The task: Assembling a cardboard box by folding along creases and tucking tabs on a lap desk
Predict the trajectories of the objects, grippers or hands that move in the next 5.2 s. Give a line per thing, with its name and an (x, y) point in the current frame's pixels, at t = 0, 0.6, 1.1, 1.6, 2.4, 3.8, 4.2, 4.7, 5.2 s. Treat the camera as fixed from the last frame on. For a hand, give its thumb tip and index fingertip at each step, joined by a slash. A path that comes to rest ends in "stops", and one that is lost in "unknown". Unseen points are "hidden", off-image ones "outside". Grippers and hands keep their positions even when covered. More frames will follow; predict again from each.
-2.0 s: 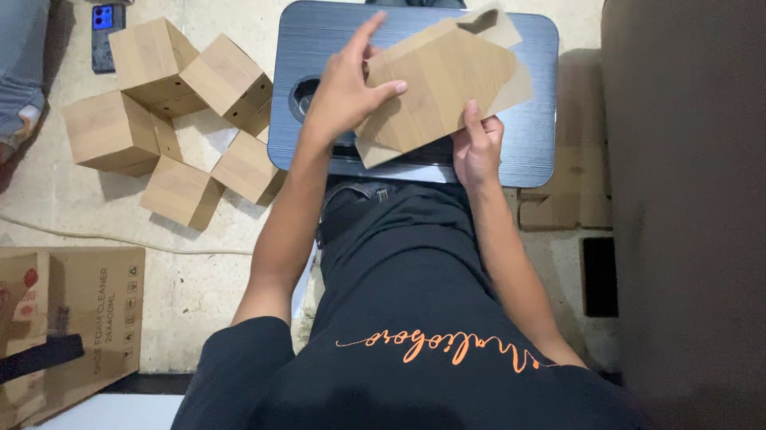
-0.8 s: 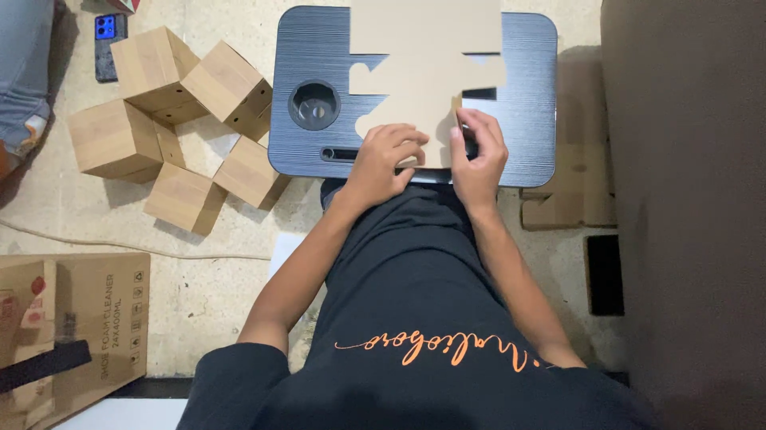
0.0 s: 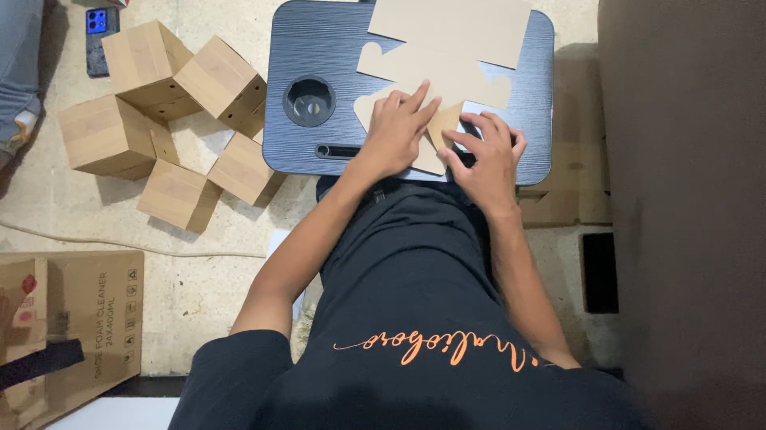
wood-print die-cut cardboard box blank: (440, 69) (451, 61) (464, 60) (469, 53) (468, 48) (464, 56) (447, 66) (466, 75) (468, 80)
left hand: (425, 127)/(442, 102) (442, 137)/(446, 103) (437, 149)/(445, 118) (438, 143)/(448, 109) (435, 145)/(448, 103) (420, 146)/(433, 114) (406, 154)/(419, 123) (396, 182)/(418, 149) (427, 159)/(436, 137)
right hand: (441, 150)/(444, 137) (451, 136)/(451, 126) (440, 143)/(448, 143) (446, 133)/(458, 136) (473, 93)/(483, 102) (505, 106)/(489, 87) (500, 132)/(485, 103) (466, 116)/(479, 109) (449, 134)/(453, 129)

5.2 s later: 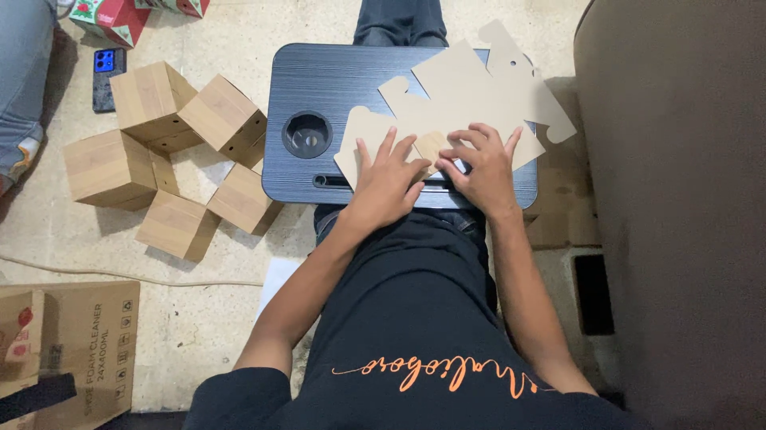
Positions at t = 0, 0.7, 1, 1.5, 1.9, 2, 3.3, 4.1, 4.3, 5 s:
wood-print die-cut cardboard box blank: (455, 113) (454, 110) (453, 110) (452, 110) (454, 109) (453, 109) (454, 108) (453, 111) (453, 110) (430, 118)
left hand: (420, 186)/(427, 166) (433, 168)/(434, 151) (443, 165)/(434, 147) (440, 160)/(438, 128) (437, 164)/(436, 128) (435, 165)/(435, 128) (442, 168)/(436, 128) (432, 166)/(435, 129) (445, 168)/(441, 130) (426, 159)/(417, 136)
right hand: (440, 163)/(443, 158) (439, 163)/(444, 159) (443, 160)/(445, 158) (446, 158)/(451, 139) (451, 153)/(451, 140) (451, 152)/(451, 140) (459, 154)/(448, 141) (465, 155)/(447, 142) (470, 151)/(455, 139) (494, 132)/(494, 134)

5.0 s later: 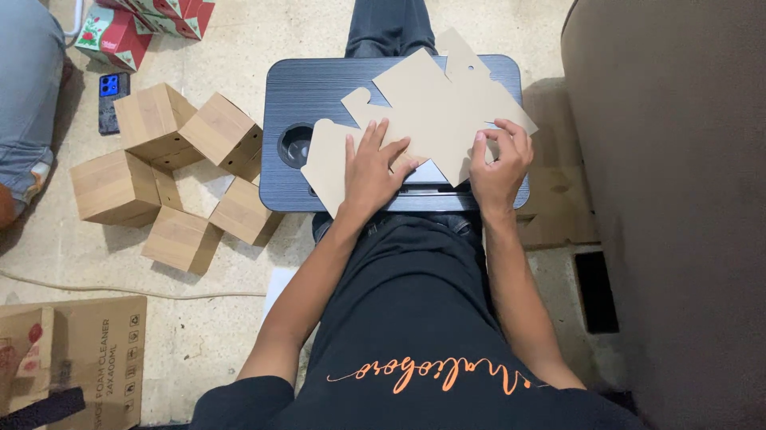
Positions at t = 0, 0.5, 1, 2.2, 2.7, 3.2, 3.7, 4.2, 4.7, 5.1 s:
wood-print die-cut cardboard box blank: (419, 124) (408, 128) (403, 128) (400, 124) (400, 124) (400, 125) (399, 125) (396, 133) (389, 135) (389, 134)
left hand: (417, 164)/(407, 143) (408, 161)/(397, 150) (443, 194)/(440, 150) (421, 169)/(428, 144) (420, 168)/(427, 144) (420, 168)/(427, 146) (421, 167)/(427, 143) (417, 177)/(420, 151) stops
right hand: (482, 135)/(482, 137) (494, 136)/(480, 141) (504, 137)/(484, 145) (439, 152)/(447, 139) (441, 157)/(449, 126) (472, 140)/(471, 128) (477, 142)/(474, 132) (504, 202)/(514, 148) (510, 153)/(514, 150) (510, 157)/(503, 186)

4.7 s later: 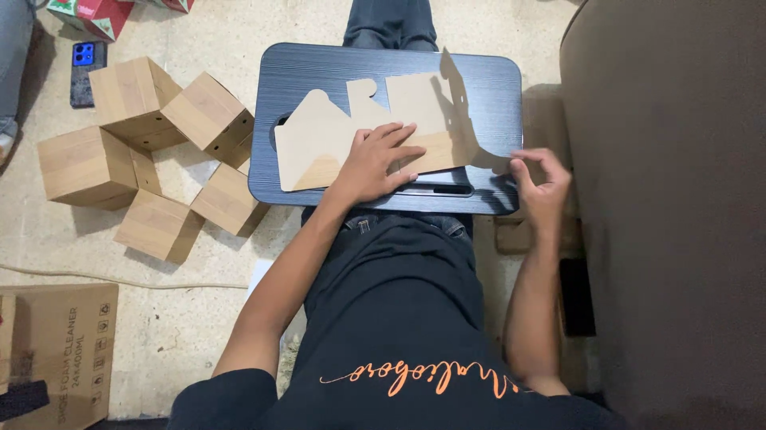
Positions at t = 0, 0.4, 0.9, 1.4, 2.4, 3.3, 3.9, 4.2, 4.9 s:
right hand: (510, 159)/(514, 156) (510, 163)/(501, 191) (472, 159)/(480, 147) (476, 158)/(492, 138) (493, 153)/(494, 140) (503, 152)/(494, 141) (496, 150)/(492, 140) (479, 157)/(493, 140) (484, 157)/(492, 141)

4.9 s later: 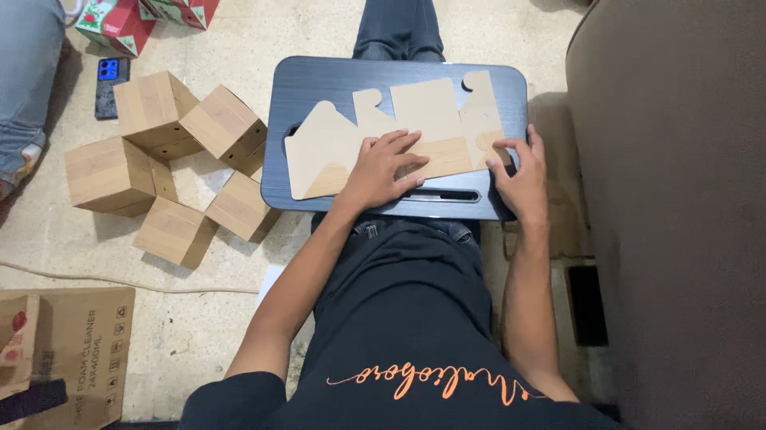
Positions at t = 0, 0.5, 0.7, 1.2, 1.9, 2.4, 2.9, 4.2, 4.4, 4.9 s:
wood-print die-cut cardboard box blank: (395, 136) (395, 138) (392, 136) (418, 123) (449, 119) (446, 120) (450, 120) (421, 130) (418, 133) (403, 141)
left hand: (422, 183)/(425, 164) (414, 179)/(425, 152) (352, 175)/(345, 145) (352, 177)/(345, 178) (399, 181)/(396, 184) (395, 185)/(404, 207) (395, 185)/(394, 211) (391, 175)/(394, 204) (388, 176)/(389, 206) (404, 180)/(400, 208)
right hand: (490, 164)/(498, 148) (519, 161)/(512, 140) (534, 157)/(539, 143) (390, 195)/(384, 195) (407, 170)/(403, 178) (393, 182)/(396, 189) (405, 176)/(407, 184) (422, 172)/(413, 184) (424, 169)/(418, 179) (408, 183)/(411, 204)

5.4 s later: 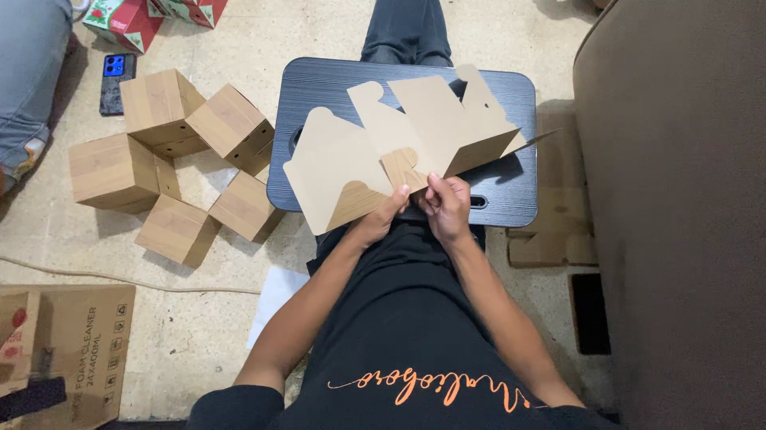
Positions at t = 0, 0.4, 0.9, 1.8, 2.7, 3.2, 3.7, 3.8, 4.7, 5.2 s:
wood-print die-cut cardboard box blank: (407, 143) (403, 146) (402, 151) (404, 141) (367, 144) (356, 138) (353, 143) (352, 141) (345, 140) (337, 150)
left hand: (408, 184)/(403, 212) (410, 184)/(399, 210) (389, 190)/(391, 186) (395, 189)/(391, 221) (400, 188)/(395, 218) (390, 183)/(389, 212) (401, 193)/(400, 192) (405, 192)/(403, 196) (414, 194)/(401, 176) (414, 197)/(404, 177)
right hand: (428, 174)/(427, 198) (417, 179)/(418, 196) (438, 184)/(426, 197) (421, 179)/(414, 212) (406, 190)/(412, 204) (401, 215)/(419, 210) (409, 183)/(420, 205) (415, 182)/(422, 203) (416, 179)/(413, 203) (446, 171)/(409, 204)

